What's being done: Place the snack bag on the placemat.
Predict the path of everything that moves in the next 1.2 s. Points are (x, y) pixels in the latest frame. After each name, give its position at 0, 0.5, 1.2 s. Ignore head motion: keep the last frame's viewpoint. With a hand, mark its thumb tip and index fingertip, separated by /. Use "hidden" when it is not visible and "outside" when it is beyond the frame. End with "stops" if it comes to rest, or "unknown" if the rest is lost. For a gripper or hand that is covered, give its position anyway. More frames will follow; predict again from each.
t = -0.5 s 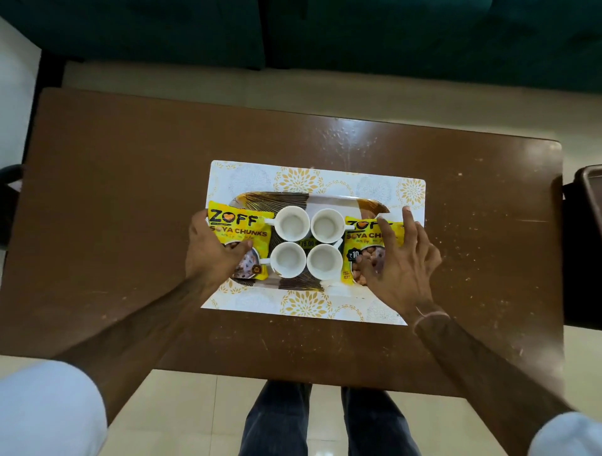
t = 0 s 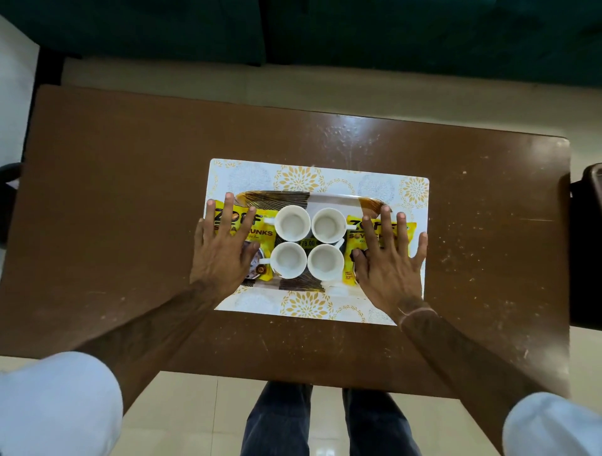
left hand: (256, 241)/(250, 208) (259, 242)/(250, 210) (254, 278)/(263, 256)
right hand: (359, 249)/(370, 219) (357, 250)/(369, 221) (355, 278)/(336, 255)

